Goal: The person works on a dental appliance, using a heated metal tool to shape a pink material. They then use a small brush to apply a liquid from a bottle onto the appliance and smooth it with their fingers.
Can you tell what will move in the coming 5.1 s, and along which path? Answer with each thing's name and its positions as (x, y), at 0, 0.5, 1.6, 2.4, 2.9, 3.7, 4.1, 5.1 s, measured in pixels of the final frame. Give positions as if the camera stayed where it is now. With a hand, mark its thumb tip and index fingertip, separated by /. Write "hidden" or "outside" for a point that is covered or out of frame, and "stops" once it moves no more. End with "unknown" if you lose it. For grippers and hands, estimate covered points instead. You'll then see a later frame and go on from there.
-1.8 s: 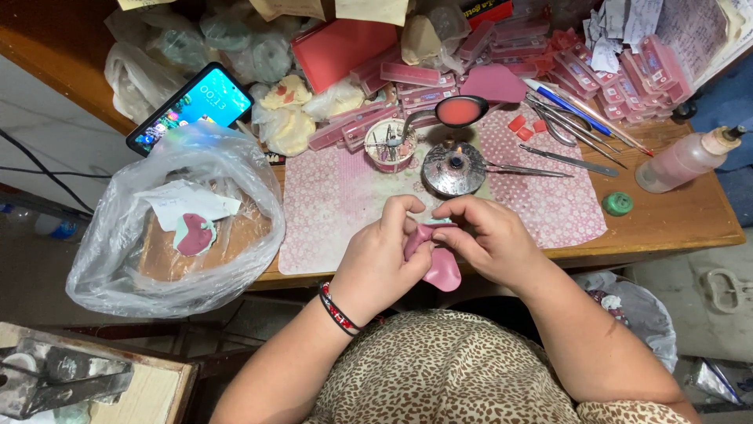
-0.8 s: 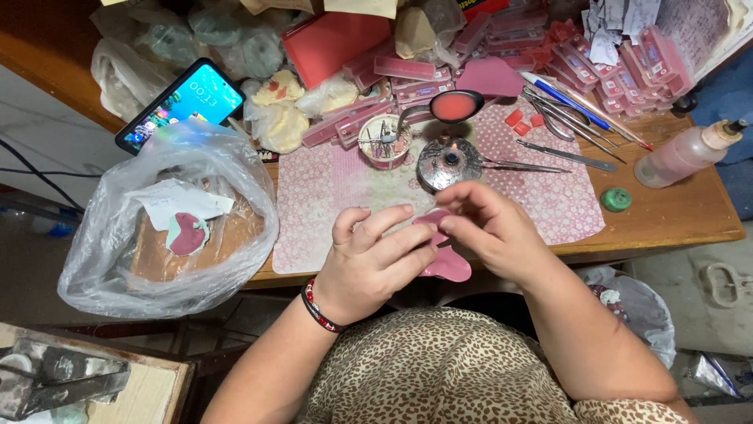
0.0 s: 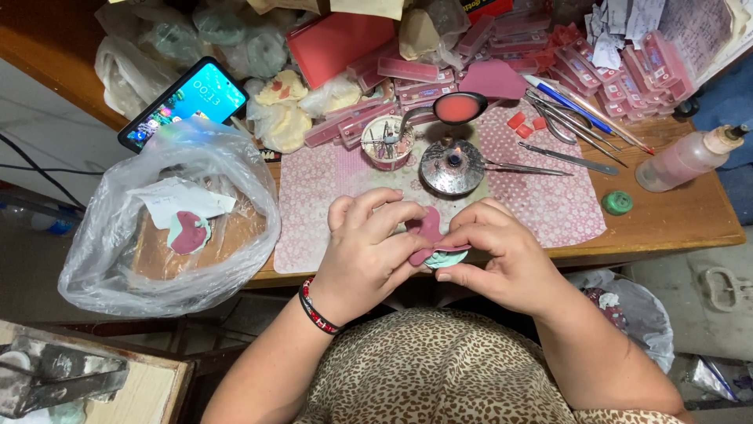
pink wax plate on green dental cast: (434, 244) (435, 251) (431, 254) (421, 241) (419, 242) (460, 246) (449, 229) (427, 219)
plastic squeeze bottle torch with pink liquid: (686, 159) (686, 159) (686, 159) (686, 159) (686, 159) (686, 159) (686, 162) (490, 251)
left hand: (431, 256)/(423, 245) (436, 263)/(420, 249) (430, 282)/(414, 252) (417, 242)/(408, 223) (404, 236)/(398, 223) (453, 250)/(448, 255) (442, 238)/(436, 254) (415, 235)/(416, 244)
right hand: (435, 274)/(441, 248) (443, 277)/(442, 251) (440, 280)/(443, 259) (419, 260)/(427, 255) (433, 257)/(437, 251) (471, 258)/(482, 229) (656, 174)/(710, 158) (466, 275)/(496, 228)

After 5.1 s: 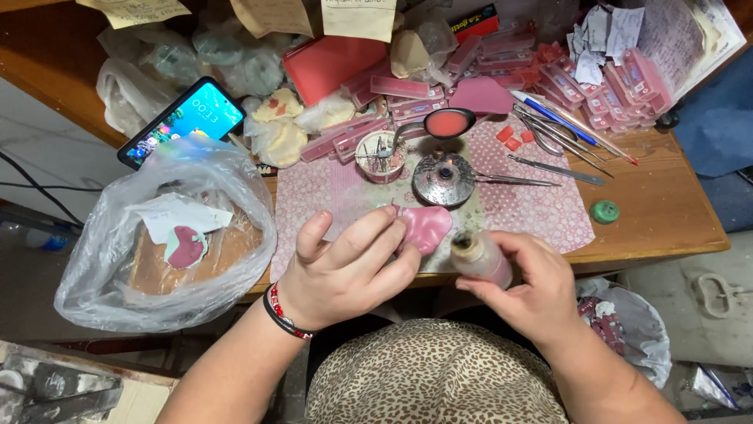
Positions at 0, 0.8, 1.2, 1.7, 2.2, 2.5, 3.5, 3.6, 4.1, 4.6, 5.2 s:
pink wax plate on green dental cast: (419, 230) (418, 229) (434, 236) (439, 248) (437, 269) (429, 269) (427, 266) (426, 266) (427, 266) (425, 264) (419, 269)
plastic squeeze bottle torch with pink liquid: (482, 260) (483, 261) (539, 244) (680, 179) (672, 178) stops
left hand: (407, 245)/(409, 255) (414, 246)/(406, 254) (418, 246)/(415, 263) (426, 262)/(427, 269) (428, 265)/(419, 278) (428, 277)/(426, 268) (428, 280)/(427, 276) (423, 280)/(429, 278) (397, 271)/(432, 275) (430, 281)/(428, 274) (424, 275)/(422, 269)
right hand: (460, 285)/(488, 238) (464, 284)/(488, 243) (516, 259)/(554, 226) (654, 189)/(712, 176) (455, 285)/(441, 256) (442, 292)/(436, 264) (458, 252)/(436, 256) (457, 255)/(437, 262) (450, 265)/(446, 256) (443, 263)/(439, 263) (443, 264)/(435, 262)

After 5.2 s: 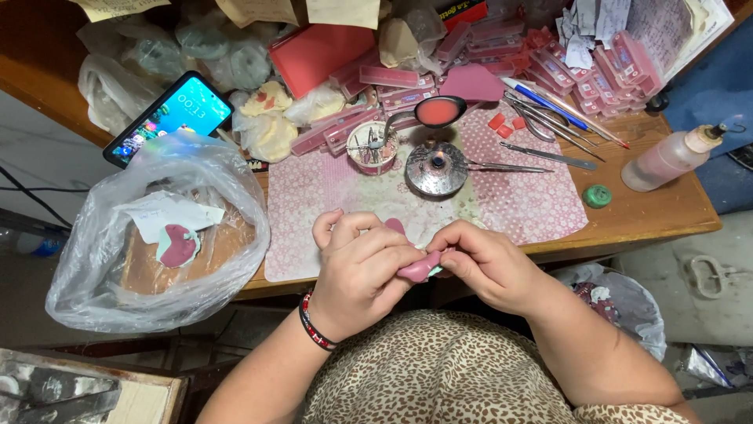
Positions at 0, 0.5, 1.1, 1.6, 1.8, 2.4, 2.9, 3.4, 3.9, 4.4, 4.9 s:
pink wax plate on green dental cast: (418, 259) (424, 261) (424, 261) (434, 278) (430, 306) (463, 281) (440, 239) (420, 202) stops
plastic squeeze bottle torch with pink liquid: (668, 159) (668, 159) (668, 159) (668, 159) (668, 159) (668, 159) (671, 162) (493, 252) (463, 261) (469, 259) (470, 245)
left hand: (424, 265)/(421, 259) (431, 270)/(421, 261) (435, 276)/(420, 263) (417, 261)/(412, 214) (442, 299)/(457, 266) (463, 261)/(476, 234) (433, 226)/(440, 206) (411, 202)/(411, 173) stops
right hand: (443, 254)/(433, 252) (438, 270)/(434, 254) (436, 267)/(428, 233) (441, 279)/(447, 273) (437, 287)/(435, 300) (482, 267)/(491, 248) (637, 170)/(683, 152) (468, 277)/(501, 228) (441, 280)/(461, 240) (446, 278)/(465, 240) (451, 265)/(470, 230)

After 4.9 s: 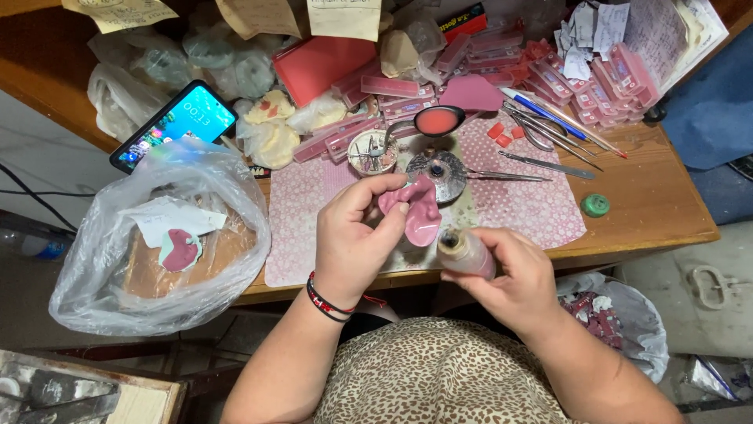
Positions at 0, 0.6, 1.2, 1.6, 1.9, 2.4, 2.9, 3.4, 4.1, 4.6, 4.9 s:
pink wax plate on green dental cast: (414, 208) (417, 214) (432, 237) (434, 255) (436, 243) (433, 252) (435, 245) (437, 278) (429, 208) (423, 199) (416, 198)
plastic squeeze bottle torch with pink liquid: (466, 253) (618, 189) (665, 177) (665, 177) (665, 177) (665, 177) (665, 177) (665, 177) (667, 178) (457, 262) (452, 266)
left hand: (402, 209)/(402, 180) (406, 210)/(406, 182) (424, 226)/(417, 187) (434, 241)/(430, 195) (449, 291)/(437, 242) (436, 282)/(412, 268) (430, 276)/(416, 257) (444, 273)/(452, 227) (424, 210)/(433, 184) (416, 202)/(426, 170) (408, 197)/(413, 164)
right hand: (447, 273)/(466, 238) (585, 199)/(632, 182) (509, 244)/(536, 224) (443, 259)/(440, 255) (443, 263)/(444, 246) (433, 265)/(437, 253) (441, 260)/(442, 248) (450, 285)/(443, 282) (630, 186)/(678, 173) (435, 292)/(462, 236) (432, 284)/(455, 240)

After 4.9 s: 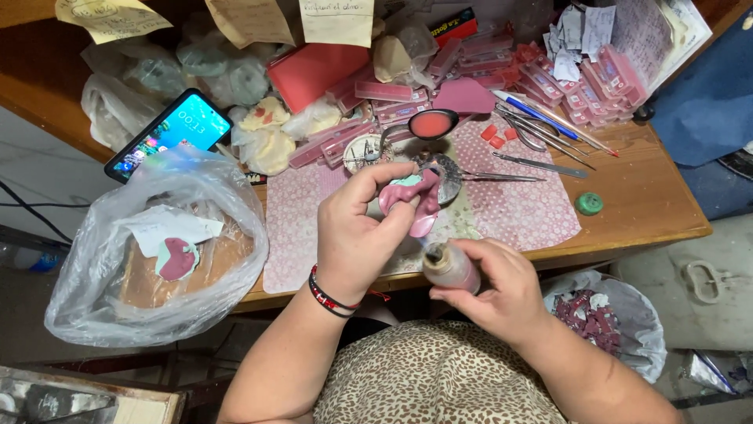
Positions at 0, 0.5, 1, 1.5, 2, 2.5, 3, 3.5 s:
pink wax plate on green dental cast: (413, 200) (412, 202) (417, 215) (431, 224) (439, 254) (437, 246) (437, 255) (441, 254)
plastic squeeze bottle torch with pink liquid: (451, 267) (462, 263) (588, 202) (651, 173) stops
left hand: (406, 199)/(409, 167) (404, 199)/(406, 165) (412, 212)/(412, 181) (431, 219)/(424, 189) (441, 248)/(434, 208) (444, 288)/(436, 263) (441, 284)/(434, 259) (428, 250)/(423, 249)
right hand: (432, 286)/(453, 241) (443, 279)/(463, 240) (550, 215)/(597, 186) (641, 193)/(698, 182) (449, 263)/(446, 257) (446, 268)/(444, 248) (445, 274)/(443, 254) (441, 272)/(440, 245)

